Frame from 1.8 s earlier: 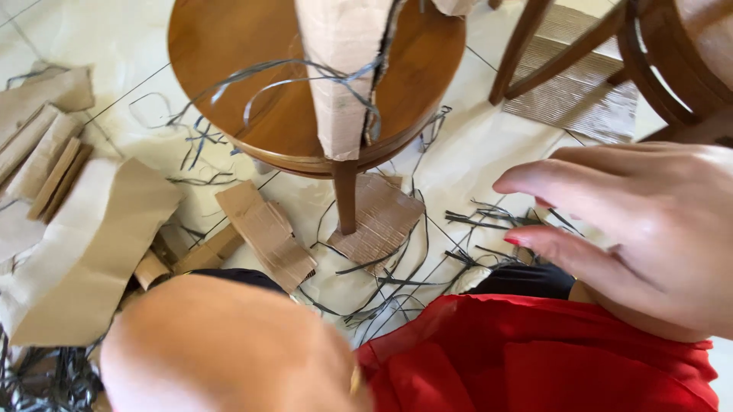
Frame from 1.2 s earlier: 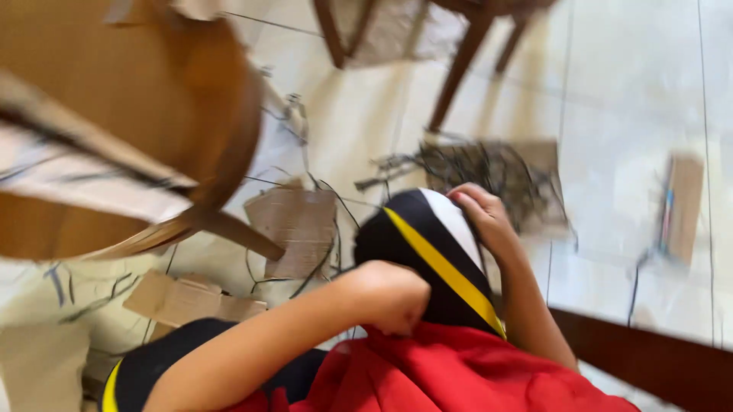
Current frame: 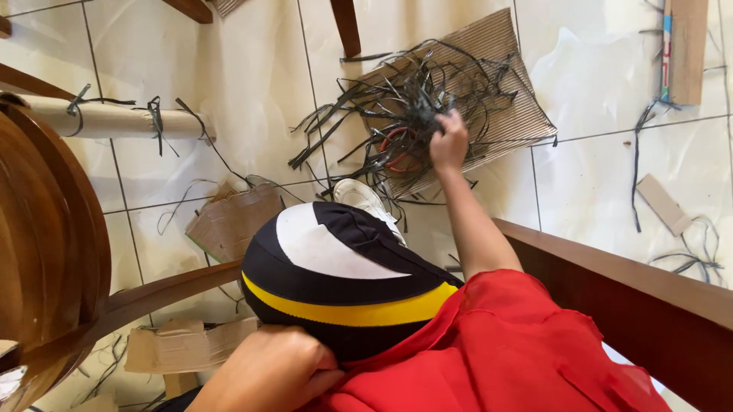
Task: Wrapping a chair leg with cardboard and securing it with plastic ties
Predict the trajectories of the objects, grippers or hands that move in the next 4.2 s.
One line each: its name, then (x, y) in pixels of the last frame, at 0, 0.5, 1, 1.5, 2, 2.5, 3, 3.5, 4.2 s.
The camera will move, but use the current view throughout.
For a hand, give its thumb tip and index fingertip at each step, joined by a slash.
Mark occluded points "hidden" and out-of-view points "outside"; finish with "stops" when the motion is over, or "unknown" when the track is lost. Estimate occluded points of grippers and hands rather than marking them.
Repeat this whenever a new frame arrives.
dark plastic tie strip: (433, 117) (257, 54) (182, 220) (218, 219) (217, 216) (74, 231) outside outside outside
left hand: (328, 388)/(318, 385) (318, 373)/(307, 373) (200, 360)/(186, 338) (204, 343)/(192, 330) (173, 361)/(164, 333) outside outside outside outside
right hand: (443, 131)/(438, 118) (270, 77)/(235, 60) (188, 197)/(192, 200) (208, 205)/(208, 197) (202, 197)/(195, 201) outside outside outside outside

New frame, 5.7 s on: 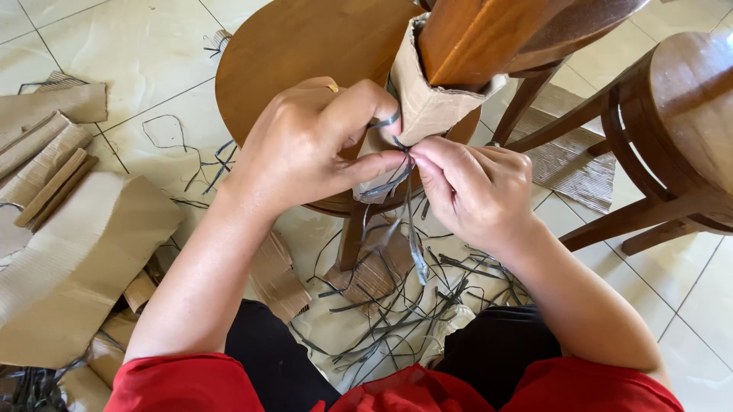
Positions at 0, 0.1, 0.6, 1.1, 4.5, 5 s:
red-handled scissors: hidden hidden hidden hidden (469, 332) (524, 369)
dark plastic tie strip: (387, 120) (388, 127) (403, 159) (365, 156) hidden hidden
thin frayed dark plastic tie: (404, 152) (404, 159) (404, 177) (388, 163) (321, 171) (321, 171)
left hand: (403, 152)/(380, 120) (402, 161)/(382, 127) (396, 169)/(395, 162) (369, 156)/(380, 162) unknown
right hand: (419, 148)/(425, 146) (421, 156)/(422, 159) (424, 167)/(428, 162) (448, 161)/(449, 145) (453, 362)/(455, 361) (551, 375)/(544, 380)

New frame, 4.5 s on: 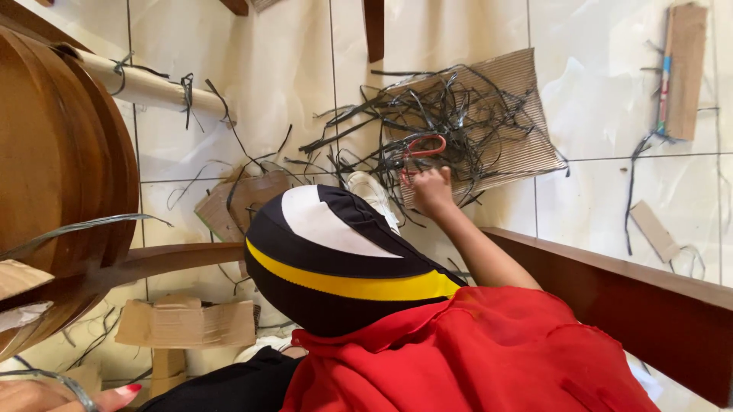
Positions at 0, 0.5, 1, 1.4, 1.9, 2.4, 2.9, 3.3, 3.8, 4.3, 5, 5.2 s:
red-handled scissors: (410, 154) (447, 163) (378, 100) hidden outside outside outside outside outside outside hidden outside
right hand: (420, 190)/(420, 188) (470, 145)/(470, 153) (515, 53)/(473, 73) unknown

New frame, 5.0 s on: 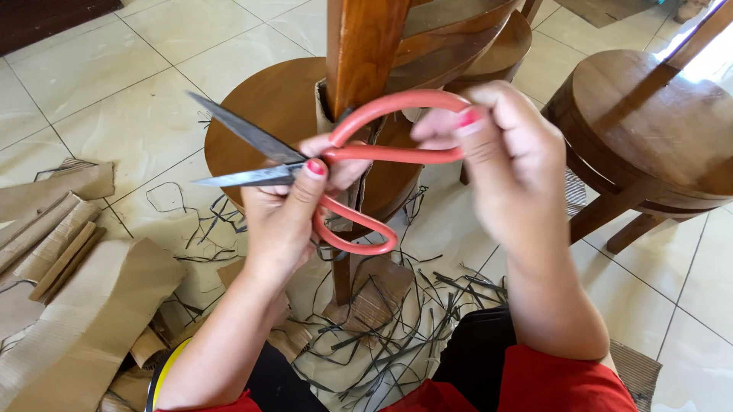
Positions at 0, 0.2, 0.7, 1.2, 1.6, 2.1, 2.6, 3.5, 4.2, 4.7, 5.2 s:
red-handled scissors: (312, 168) (297, 170) (279, 176) (457, 129) (488, 158) (463, 183) (411, 198) (402, 202) (390, 198) (367, 201) (360, 196)
dark plastic tie strip: (340, 117) (325, 113) (281, 105) (310, 178) (323, 211) (350, 208) (329, 210) (336, 216) (340, 216) (343, 222) (342, 227)
thin frayed dark plastic tie: hidden hidden hidden hidden (334, 193) (331, 185) (308, 195) (312, 201) (315, 202) (323, 204) (321, 205)
left hand: (317, 166)/(332, 135) (307, 162)/(315, 134) (292, 163)/(287, 132) (338, 180)/(352, 181) (346, 209)/(323, 227) (343, 185)/(321, 203) (314, 194)/(305, 219) (317, 203)/(307, 222) (323, 205)/(311, 221) (323, 215)/(305, 227) (320, 211)/(308, 227)
right hand: (462, 111)/(454, 114) (387, 156)/(402, 132) (342, 216)/(353, 168) (426, 141)/(449, 147) (495, 176)/(495, 193) (479, 215)/(493, 215) (419, 223)/(450, 230) (403, 220)/(432, 233) (387, 218)/(440, 233) (361, 215)/(406, 228) (359, 208)/(396, 225)

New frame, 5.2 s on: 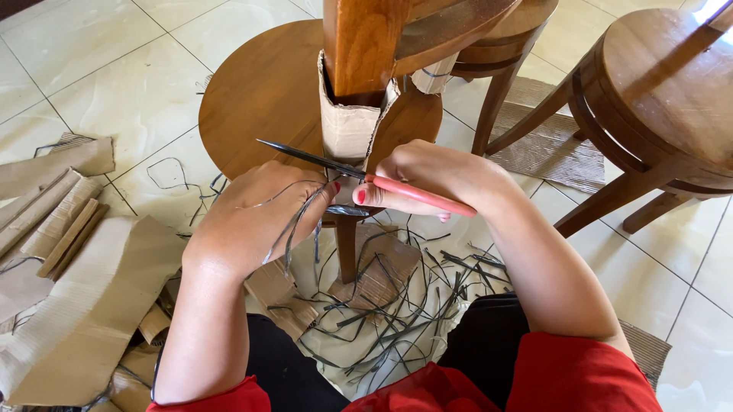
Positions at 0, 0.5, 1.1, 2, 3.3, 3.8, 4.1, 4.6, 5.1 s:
red-handled scissors: (364, 176) (390, 174) (425, 177) (414, 193) (363, 178) (355, 181) (353, 177) (384, 187) (372, 187)
dark plastic tie strip: (346, 211) (345, 222) (338, 226) (337, 229) (337, 228) (341, 232) (337, 231) (339, 242) (348, 251)
thin frayed dark plastic tie: (323, 187) (328, 187) (324, 188) (320, 190) (317, 185) (317, 184) (316, 175) (336, 171) (320, 171)
left hand: (321, 194)/(309, 210) (324, 202)/(308, 234) (306, 211)/(298, 228) (316, 209)/(306, 231) (314, 212)/(303, 224) (317, 223)/(314, 226) (305, 225)/(308, 232) (307, 221)/(308, 237) (321, 237)/(313, 249)
right hand: (363, 190)/(403, 208) (383, 196)/(429, 208) (425, 200)/(476, 209) (410, 211)/(472, 227) (364, 184)/(397, 225) (355, 190)/(376, 228) (353, 184)/(395, 231) (390, 208)/(434, 218) (376, 200)/(421, 227)

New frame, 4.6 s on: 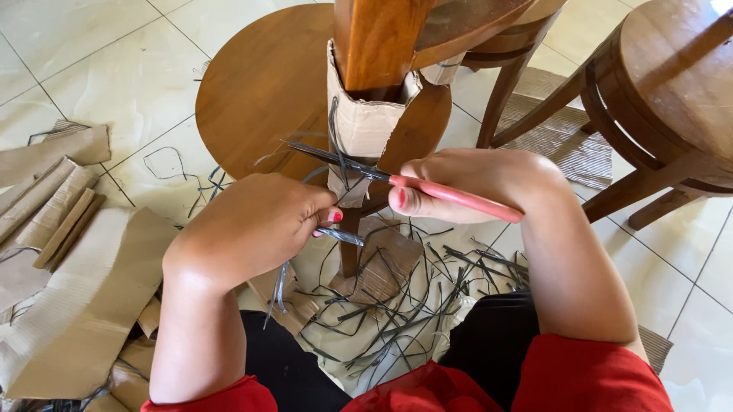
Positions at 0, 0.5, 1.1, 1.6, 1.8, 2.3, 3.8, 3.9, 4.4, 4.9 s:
red-handled scissors: (387, 177) (373, 178) (324, 193) (509, 182) (685, 98) (514, 189) (403, 260) stops
dark plastic tie strip: (340, 235) (349, 243) (391, 312) (342, 261) (367, 256) (362, 249) (218, 224) (234, 178) (526, 156) (275, 102)
thin frayed dark plastic tie: (338, 160) (321, 161) (294, 189) hidden hidden hidden hidden hidden hidden hidden
left hand: (307, 212)/(308, 229) (322, 229)/(313, 241) (379, 279)/(384, 308) (357, 287)/(372, 228) (351, 269)/(367, 229) (339, 266)/(359, 241) (254, 185)/(379, 102) (261, 188)/(329, 72) (360, 165)/(354, 77) (343, 128)/(342, 26)
right hand: (393, 199)/(439, 210) (379, 192)/(424, 219) (311, 207)/(348, 227) (535, 185)/(524, 158) (620, 146)/(613, 114) (499, 198)/(497, 197) (361, 173)/(343, 134) (383, 151)/(359, 93) (521, 19)/(514, 11) (401, 66)/(390, 39)

